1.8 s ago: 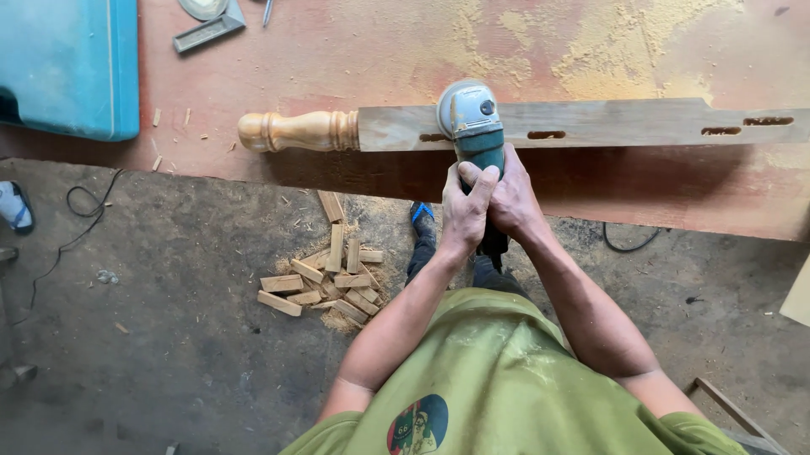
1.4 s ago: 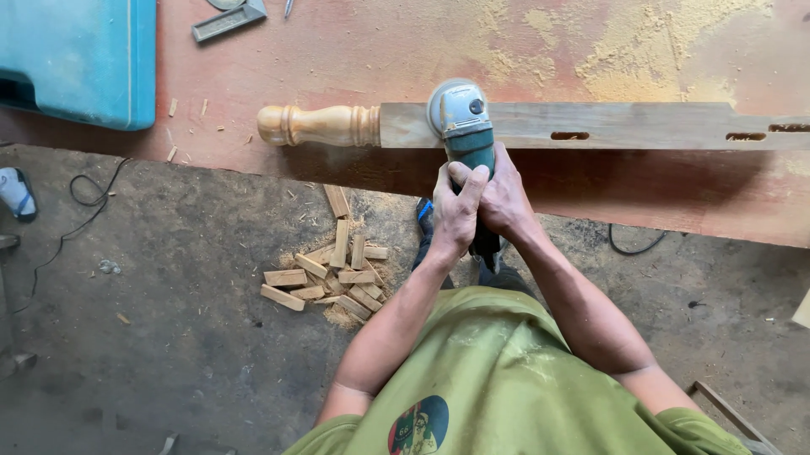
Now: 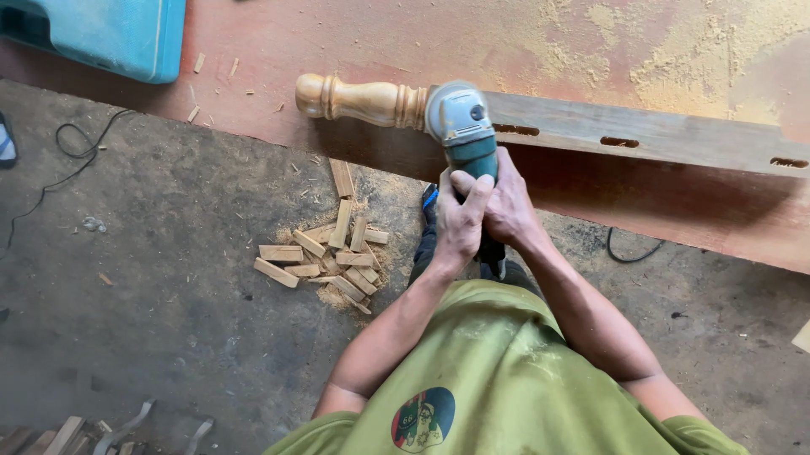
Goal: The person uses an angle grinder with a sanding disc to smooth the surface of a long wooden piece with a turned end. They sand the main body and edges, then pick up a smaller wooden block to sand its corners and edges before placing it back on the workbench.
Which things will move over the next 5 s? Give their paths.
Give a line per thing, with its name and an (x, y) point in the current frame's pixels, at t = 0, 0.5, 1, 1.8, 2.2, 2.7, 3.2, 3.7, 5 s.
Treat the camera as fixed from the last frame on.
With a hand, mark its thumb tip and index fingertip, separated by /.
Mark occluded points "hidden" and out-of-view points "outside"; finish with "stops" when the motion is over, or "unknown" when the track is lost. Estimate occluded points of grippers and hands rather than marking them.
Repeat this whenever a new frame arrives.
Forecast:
teal angle grinder: (472, 155) (486, 168) (493, 150) (574, 162) (503, 153) (511, 155) (550, 164) (587, 167) (627, 171)
left hand: (492, 174)/(472, 164) (504, 189)/(482, 177) (511, 167)/(489, 158) (591, 184)/(564, 172) (525, 174)/(504, 168) (532, 172)/(510, 168) (572, 184)/(543, 173) (608, 190)/(574, 178) (642, 192)/(614, 183)
right hand: (457, 176)/(478, 165) (468, 185)/(490, 177) (473, 166)/(493, 155) (553, 175)/(570, 172) (490, 174)/(508, 162) (499, 175)/(513, 158) (530, 180)/(549, 171) (568, 182)/(582, 178) (618, 184)/(627, 176)

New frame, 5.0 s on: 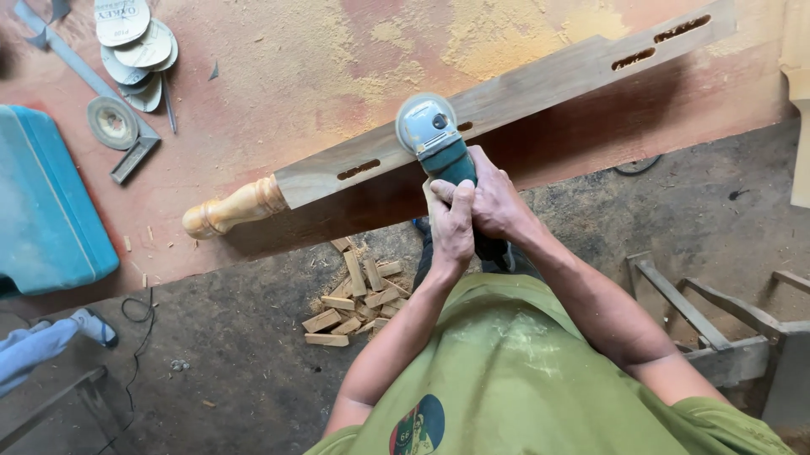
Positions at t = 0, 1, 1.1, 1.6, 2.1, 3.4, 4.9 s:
teal angle grinder: (448, 163) (566, 113) (579, 108) (624, 94) (560, 118) (506, 138) (668, 107)
left hand: (469, 176)/(455, 173) (586, 131)/(553, 128) (598, 126)/(563, 123) (644, 114)/(606, 112) (579, 136)/(553, 134) (527, 150)/(506, 148) (462, 143)/(444, 85)
right hand: (435, 184)/(454, 165) (556, 132)/(571, 121) (567, 127)/(583, 117) (610, 109)/(625, 107) (552, 138)/(568, 126) (498, 159)/(511, 140) (621, 133)/(638, 108)

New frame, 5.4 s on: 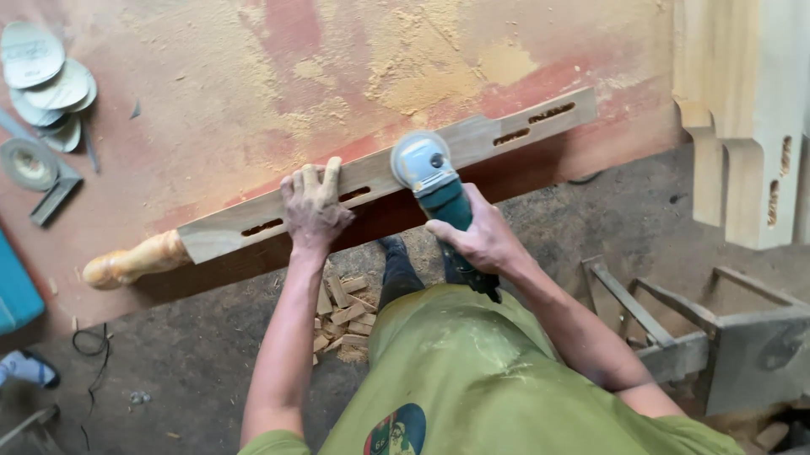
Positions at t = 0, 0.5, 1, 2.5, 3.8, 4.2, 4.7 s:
teal angle grinder: (444, 202) (490, 188) (537, 171) (597, 162) (488, 204) (459, 217) (427, 229)
left hand: (335, 201)/(337, 160) (335, 195)/(342, 154) (345, 190)/(345, 157) (352, 189)/(335, 161) (337, 204)/(344, 152) (336, 208)/(343, 153) (277, 222)/(278, 176)
right hand: (428, 223)/(445, 197) (474, 206)/(488, 182) (520, 187)/(534, 168) (580, 170)/(593, 165) (472, 219)/(490, 202) (441, 232)/(461, 215) (410, 242)/(430, 222)

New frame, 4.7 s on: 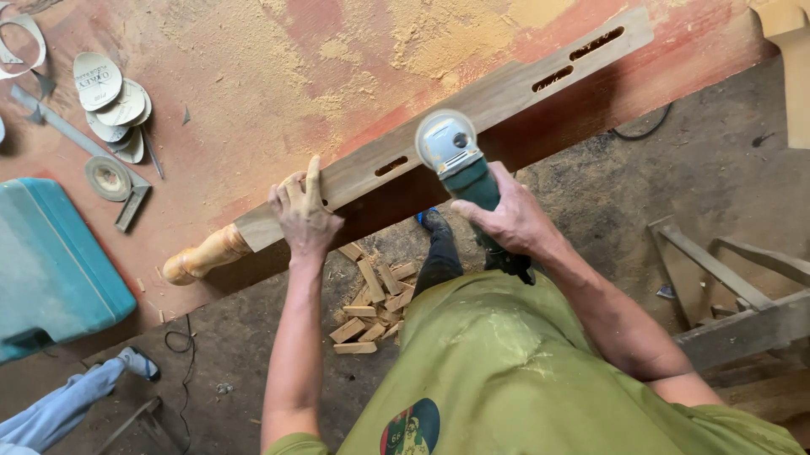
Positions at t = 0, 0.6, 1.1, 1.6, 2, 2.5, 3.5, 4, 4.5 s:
teal angle grinder: (471, 186) (560, 143) (533, 131) (491, 156) (446, 179) (403, 205) (324, 241) (296, 257) (349, 237)
long wooden leg with turned end: (405, 147) (414, 144) (437, 120) stops
left hand: (322, 204)/(317, 156) (328, 206)/(323, 161) (392, 174)/(348, 147) (518, 164)/(504, 171) (463, 189)/(458, 198) (419, 213)/(421, 223) (345, 245)/(356, 251) (319, 260)/(330, 255) (373, 245)/(379, 243)
right hand: (455, 201)/(473, 180) (533, 154)/(557, 141) (507, 144)/(530, 135) (477, 172)/(494, 162) (435, 200)/(449, 188) (385, 227)/(404, 207) (306, 266)/(325, 239) (277, 283)/(299, 255) (329, 262)/(346, 234)

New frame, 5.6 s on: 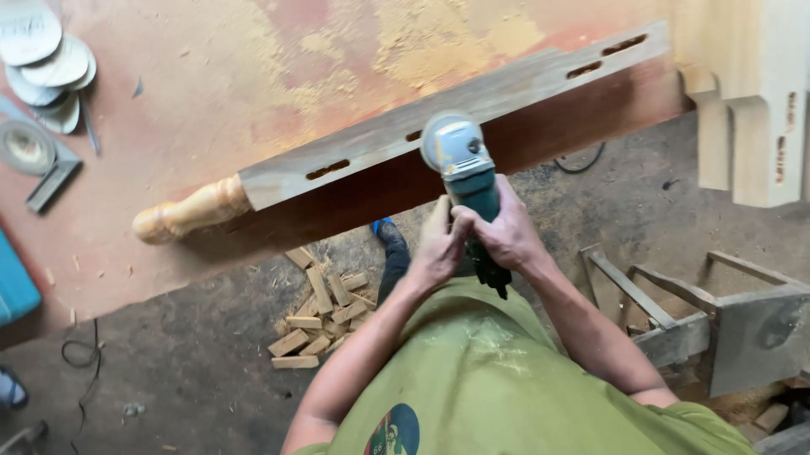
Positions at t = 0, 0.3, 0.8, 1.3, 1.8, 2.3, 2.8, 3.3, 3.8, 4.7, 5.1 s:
teal angle grinder: (472, 191) (618, 207) (719, 275) (684, 296) (644, 303) (618, 294) (553, 269) (523, 259) (534, 263) (584, 250) (564, 273)
long wooden leg with turned end: (411, 129) (411, 123) (415, 110) (428, 172) (441, 238) (459, 199) (466, 194) (465, 196) (465, 196) (450, 221) (444, 234)
left hand: (472, 206)/(464, 194) (504, 98)/(485, 75) (632, 69)/(619, 23) unknown
right hand: (450, 207)/(468, 185) (586, 213)/(605, 190) (708, 272)/(707, 255) (661, 299)/(666, 285) (622, 306)/(629, 285) (585, 321)/(597, 290) (529, 290)/(541, 262) (500, 279)/(512, 256) (509, 284)/(522, 259) (553, 273)/(563, 250) (553, 287)/(548, 272)

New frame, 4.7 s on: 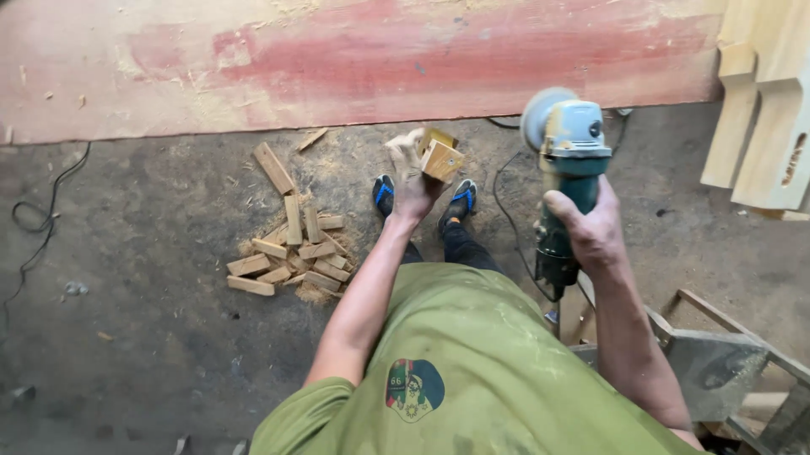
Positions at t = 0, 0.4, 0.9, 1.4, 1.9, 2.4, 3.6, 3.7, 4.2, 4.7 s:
teal angle grinder: (570, 181) (541, 208) (521, 211) (560, 229) (568, 221) (573, 216) (563, 226) (563, 226) (571, 238) (533, 211)
long wooden leg with turned end: (439, 155) (433, 171) (436, 163) (420, 165) (407, 178) (421, 177) (447, 172) (445, 174) (454, 157) (455, 137)
left hand: (451, 174)/(428, 132) (438, 188)/(430, 157) (444, 178)/(433, 146) (433, 180)/(413, 144) (411, 196)/(394, 157) (449, 188)/(423, 155) (458, 180)/(439, 155) (455, 183)/(436, 151) (473, 174)/(456, 153) (464, 157)/(445, 117)
right hand: (530, 198)/(547, 180) (525, 217)/(525, 206) (530, 213)/(506, 218) (562, 228)/(543, 227) (569, 222)/(553, 220) (576, 220)/(559, 216) (563, 229)/(551, 223) (563, 231)/(551, 225) (568, 239)/(557, 233) (499, 229)/(520, 202)

